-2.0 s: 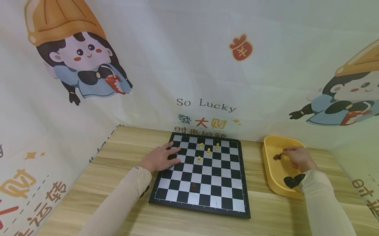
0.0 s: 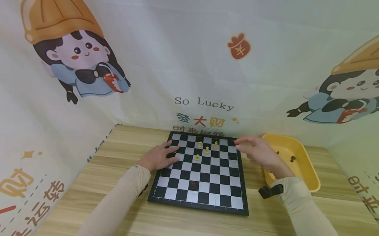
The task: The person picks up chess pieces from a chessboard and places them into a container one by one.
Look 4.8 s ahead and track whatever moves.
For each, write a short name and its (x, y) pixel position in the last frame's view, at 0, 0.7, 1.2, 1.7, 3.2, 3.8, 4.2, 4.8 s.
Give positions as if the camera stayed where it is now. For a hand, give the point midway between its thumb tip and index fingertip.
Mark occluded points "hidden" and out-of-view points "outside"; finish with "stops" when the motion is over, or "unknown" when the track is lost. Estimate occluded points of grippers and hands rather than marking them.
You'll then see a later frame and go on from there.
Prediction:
dark brown chess pawn: (193, 186) (193, 186) (193, 186) (193, 186) (193, 184) (199, 177) (205, 175) (216, 167)
right hand: (227, 143) (203, 157) (191, 169) (187, 175) (185, 181) (193, 175) (199, 171) (208, 165)

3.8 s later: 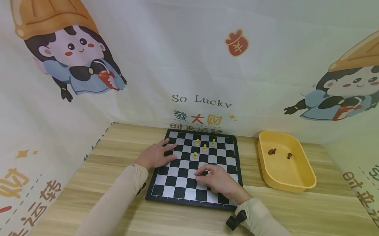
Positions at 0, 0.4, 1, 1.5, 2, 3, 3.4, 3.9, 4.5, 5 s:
dark brown chess pawn: (197, 175) (203, 173) (214, 165) (220, 160) (229, 155) (267, 137) (271, 138) (272, 139) (269, 145) (266, 150)
right hand: (190, 173) (196, 169) (206, 163) (212, 159) (220, 153) (254, 138) (258, 136) (259, 139) (257, 143) (256, 143)

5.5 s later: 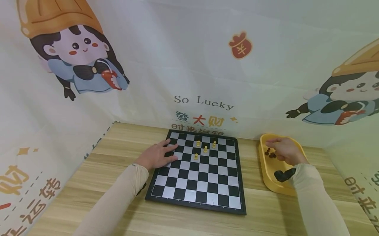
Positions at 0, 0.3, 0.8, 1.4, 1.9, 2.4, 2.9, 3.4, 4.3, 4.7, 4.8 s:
right hand: (256, 141) (254, 137) (245, 136) (228, 138) (216, 141) (203, 145) (192, 150) (191, 151) (190, 153) stops

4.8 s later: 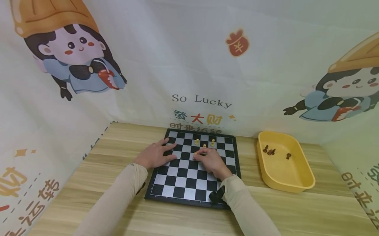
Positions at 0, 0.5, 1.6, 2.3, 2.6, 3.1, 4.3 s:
pale yellow chess pawn: (195, 153) (199, 154) (218, 148) (236, 141) (250, 138) (267, 136) (271, 142)
right hand: (189, 153) (192, 153) (211, 146) (227, 142) (238, 139) (256, 136) (259, 142)

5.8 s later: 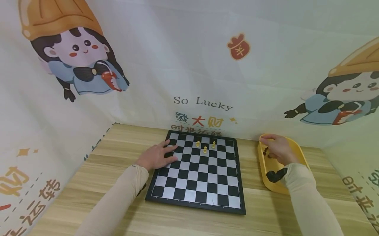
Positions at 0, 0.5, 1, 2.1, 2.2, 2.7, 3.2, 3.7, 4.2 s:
right hand: (251, 136) (238, 135) (223, 134) (208, 139) (207, 139) (206, 141) (207, 142) (207, 142) (212, 138)

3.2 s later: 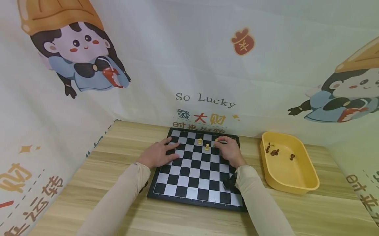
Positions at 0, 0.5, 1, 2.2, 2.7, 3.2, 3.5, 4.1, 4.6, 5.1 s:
pale yellow chess pawn: (216, 141) (216, 140) (221, 137) (257, 130) (270, 133) (271, 145) (271, 150) hidden hidden hidden
right hand: (209, 139) (209, 139) (214, 136) (245, 130) (259, 133) (260, 144) (260, 147) (260, 148) (259, 141) (252, 134)

